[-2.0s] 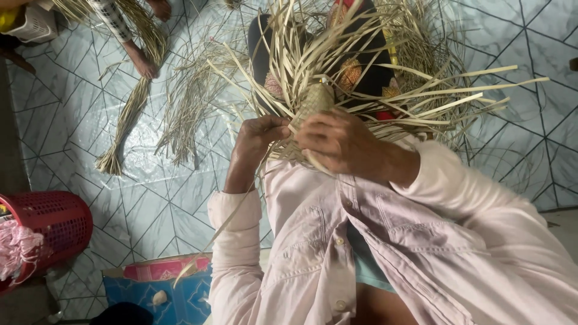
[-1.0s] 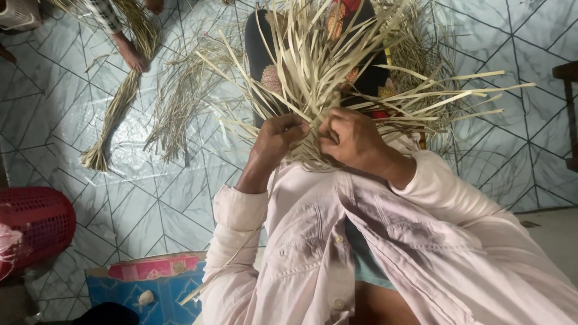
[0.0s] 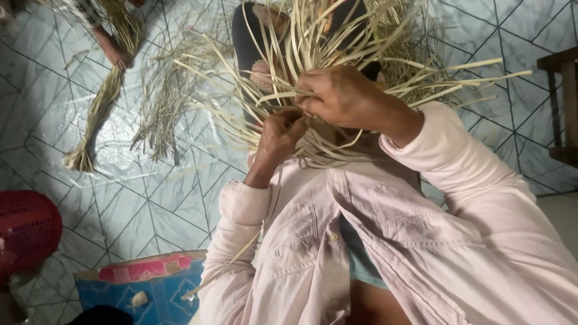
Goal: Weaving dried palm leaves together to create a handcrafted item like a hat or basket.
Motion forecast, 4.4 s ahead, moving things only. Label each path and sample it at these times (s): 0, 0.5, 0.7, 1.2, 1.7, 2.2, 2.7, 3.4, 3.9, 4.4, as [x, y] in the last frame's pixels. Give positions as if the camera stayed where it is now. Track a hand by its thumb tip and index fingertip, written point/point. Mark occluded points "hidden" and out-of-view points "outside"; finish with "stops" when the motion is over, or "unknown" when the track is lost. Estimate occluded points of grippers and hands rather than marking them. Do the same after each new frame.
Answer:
partly woven palm-leaf basket: [320, 117] [318, 118] [318, 116] [316, 105] [314, 108] [315, 110] [314, 111] [314, 110] [314, 106] [311, 104]
left hand: [308, 121]/[309, 124] [309, 122]/[306, 122] [307, 119]/[304, 117] [306, 112]/[308, 108] [309, 114]/[309, 108] [314, 112]/[311, 112] [311, 119]/[310, 123] [312, 113]/[308, 110] [312, 112]/[310, 110] [300, 108]/[301, 110]
right hand: [307, 98]/[307, 98] [302, 97]/[291, 86] [299, 99]/[285, 76] [318, 129]/[314, 129] [325, 115]/[326, 116] [309, 104]/[320, 117] [322, 114]/[325, 113] [314, 99]/[330, 109] [312, 107]/[326, 107] [310, 132]/[318, 121]

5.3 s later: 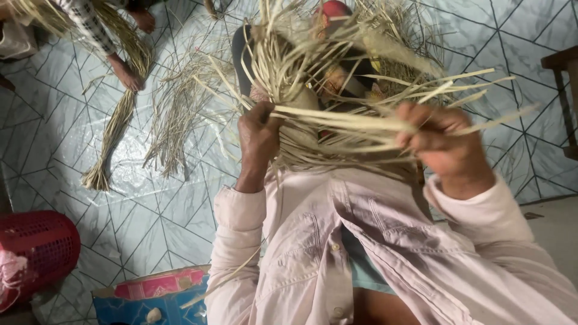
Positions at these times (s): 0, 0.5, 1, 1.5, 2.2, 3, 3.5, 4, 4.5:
partly woven palm-leaf basket: [300, 113] [308, 118] [310, 119] [307, 122] [309, 127] [312, 123] [321, 130] [310, 104] [279, 106]
left hand: [283, 116]/[285, 113] [295, 111]/[303, 112] [291, 103]/[294, 103] [227, 85]/[237, 106] [296, 137]/[294, 135] [305, 160]/[293, 142] [292, 167]/[292, 167] [147, 140]/[133, 107] [268, 119]/[251, 105]
right hand: [411, 143]/[404, 133] [509, 197]/[500, 193] [318, 144]/[325, 123] [325, 145]/[317, 120] [308, 115]/[304, 124] [309, 136]/[304, 124] [343, 170]/[350, 144] [341, 90]/[339, 84] [292, 85]/[286, 66]

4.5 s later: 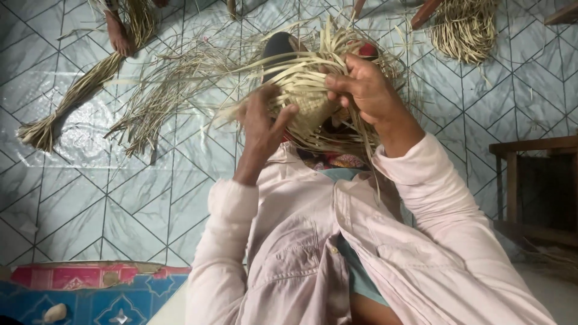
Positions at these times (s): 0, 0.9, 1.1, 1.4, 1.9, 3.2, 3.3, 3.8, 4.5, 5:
partly woven palm-leaf basket: [307, 97] [297, 95] [297, 93] [290, 98] [304, 137] [328, 79] [332, 78] [338, 85] [336, 100] [339, 90]
left hand: [295, 106]/[277, 90] [264, 73]/[276, 82] [260, 68]/[272, 71] [254, 63]/[263, 69] [271, 104]/[275, 106] [329, 123]/[308, 112] [342, 130]/[328, 116] [341, 101]/[326, 67] [347, 133]/[346, 129] [339, 108]/[336, 106]
right hand: [330, 80]/[324, 64] [330, 70]/[330, 51] [345, 75]/[345, 66] [336, 84]/[342, 80] [328, 136]/[323, 106] [348, 105]/[355, 95] [337, 121]/[352, 99] [342, 130]/[351, 126] [414, 136]/[409, 122] [435, 143]/[456, 89]

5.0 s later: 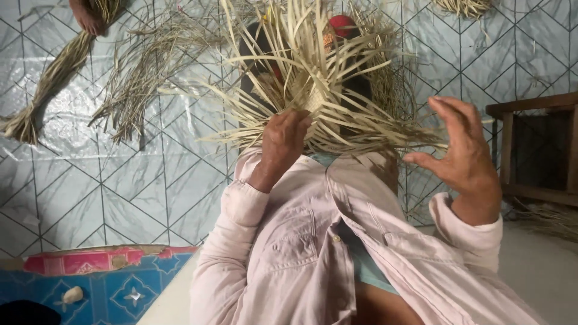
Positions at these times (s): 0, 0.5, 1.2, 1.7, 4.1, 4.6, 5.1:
partly woven palm-leaf basket: [309, 101] [316, 104] [314, 113] [312, 110] [317, 98] [314, 108] [314, 110]
right hand: [404, 157]/[426, 102] [324, 124]/[322, 114] [340, 104]/[337, 106] [321, 120]/[327, 124] [320, 119]/[330, 121] [322, 119]/[329, 119] [326, 119]/[333, 120]

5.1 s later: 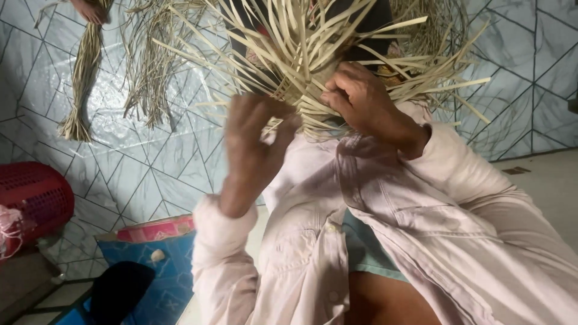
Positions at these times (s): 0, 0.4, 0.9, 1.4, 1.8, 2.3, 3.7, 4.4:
partly woven palm-leaf basket: [307, 88] [310, 82] [305, 77] [304, 80] [309, 83] [311, 80] [299, 85] [300, 78]
left hand: [298, 121]/[289, 114] [302, 100]/[296, 91] [293, 97]/[291, 82] [299, 80]/[298, 89] [310, 85]/[303, 90] [319, 81]/[314, 80] [293, 103]/[296, 92] [293, 93]/[293, 83]
right hand: [323, 95]/[332, 94] [321, 101]/[332, 98] [320, 105]/[326, 82] [320, 110]/[329, 104] [322, 92]/[331, 78] [307, 78]/[324, 78] [309, 103]/[314, 96] [296, 64]/[291, 65]

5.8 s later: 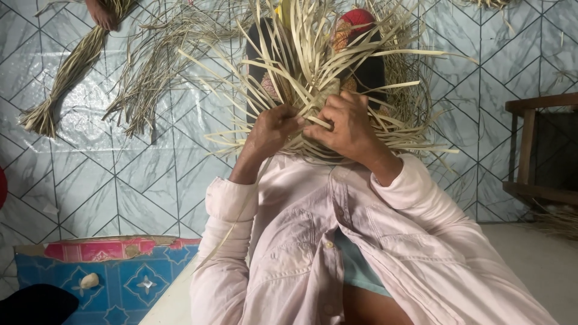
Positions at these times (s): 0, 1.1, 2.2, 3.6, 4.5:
right hand: [303, 127]/[323, 125] [315, 112]/[310, 105] [334, 130]/[330, 126] [315, 137]/[317, 133] [316, 135]/[320, 131]

